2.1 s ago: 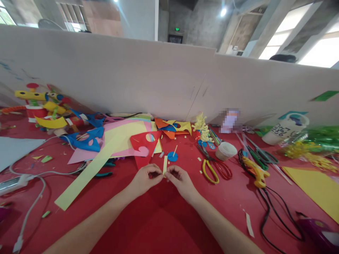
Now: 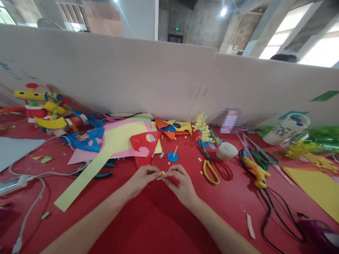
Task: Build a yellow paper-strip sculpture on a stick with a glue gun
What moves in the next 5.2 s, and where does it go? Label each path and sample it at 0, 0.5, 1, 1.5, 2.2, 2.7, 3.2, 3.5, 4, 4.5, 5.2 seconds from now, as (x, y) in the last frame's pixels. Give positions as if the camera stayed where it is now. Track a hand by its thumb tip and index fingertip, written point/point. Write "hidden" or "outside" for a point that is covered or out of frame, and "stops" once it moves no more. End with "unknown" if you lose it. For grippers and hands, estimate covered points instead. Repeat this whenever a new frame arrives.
left hand: (164, 173)/(162, 179) (164, 176)/(165, 178) (164, 177)/(162, 181) (165, 176)/(165, 179) (164, 176)/(166, 179) (166, 176)/(165, 173) (165, 175)/(165, 171) (165, 175)/(165, 170) (165, 174)/(165, 172) (166, 173)/(163, 169) (164, 173)/(165, 169)
right hand: (165, 179)/(163, 179) (166, 176)/(167, 176) (165, 176)/(166, 174) (168, 173)/(169, 173) (168, 175)/(165, 175) (171, 182)/(165, 179) (169, 174)/(170, 170) (168, 174)/(167, 168) (168, 174)/(166, 171) (167, 175)/(164, 172) (168, 176)/(168, 176)

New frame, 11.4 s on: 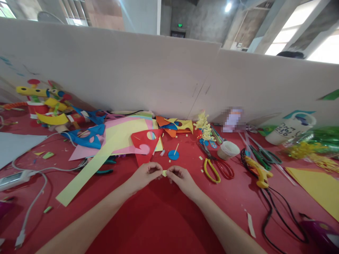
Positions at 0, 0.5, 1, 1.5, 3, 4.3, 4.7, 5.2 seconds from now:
small pale yellow paper strip: (164, 173) (164, 174) (166, 168) (165, 170) (161, 166) (160, 169) (161, 170) (163, 167)
scissors with yellow and red handles: (213, 163) (213, 163) (213, 163) (213, 163) (213, 178) (185, 185) (185, 185) (212, 177)
left hand: (163, 172)/(162, 176) (162, 173)/(161, 176) (166, 172)/(164, 170) (166, 171)/(165, 173) (162, 165)/(161, 167) (163, 170)/(165, 172) (164, 171)/(165, 173) (162, 168)/(165, 167)
right hand: (166, 171)/(167, 177) (166, 173)/(166, 177) (168, 170)/(168, 173) (167, 170)/(168, 173) (206, 184)/(211, 182) (179, 193)/(188, 185) (179, 193)/(188, 188) (211, 180)/(214, 181)

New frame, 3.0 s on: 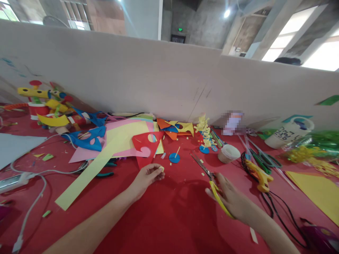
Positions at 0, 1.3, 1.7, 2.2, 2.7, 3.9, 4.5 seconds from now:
small pale yellow paper strip: (162, 169) (162, 172) (162, 173) (164, 170) (163, 170) (165, 173) (167, 177)
scissors with yellow and red handles: (215, 182) (187, 189) (187, 189) (214, 181) (221, 175) stops
left hand: (163, 168)/(163, 170) (165, 173)/(167, 175) (165, 174)/(166, 176) (164, 171)/(166, 170) (163, 171)/(163, 168) (166, 172)/(165, 172) (168, 177)/(168, 176)
right hand: (207, 188)/(212, 186) (180, 197)/(189, 188) (180, 197)/(190, 192) (212, 184)/(215, 184) (183, 171)/(181, 171) (169, 174)/(168, 175) (171, 178)/(168, 181)

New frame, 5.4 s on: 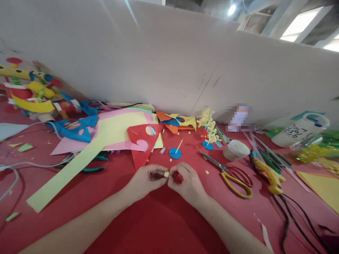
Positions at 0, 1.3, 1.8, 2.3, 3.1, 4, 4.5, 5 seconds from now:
left hand: (168, 180)/(169, 173) (166, 172)/(167, 163) (166, 173)/(166, 169) (167, 175)/(167, 171) (167, 179)/(169, 174) (166, 174)/(166, 170) (166, 174)/(167, 169) (167, 178)/(169, 175)
right hand: (172, 175)/(171, 177) (173, 169)/(171, 170) (172, 172)/(169, 172) (173, 174)/(170, 175) (173, 176)/(170, 178) (173, 173)/(170, 173) (172, 175)/(170, 174) (174, 177)/(171, 179)

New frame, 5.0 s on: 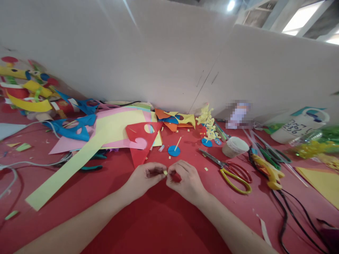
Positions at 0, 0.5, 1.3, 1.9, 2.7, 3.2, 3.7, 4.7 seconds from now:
left hand: (165, 176)/(167, 173) (165, 173)/(164, 170) (163, 170)/(165, 164) (164, 172)/(165, 168) (163, 172)/(166, 168) (165, 176)/(168, 175) (163, 171)/(164, 166) (164, 172)/(167, 168)

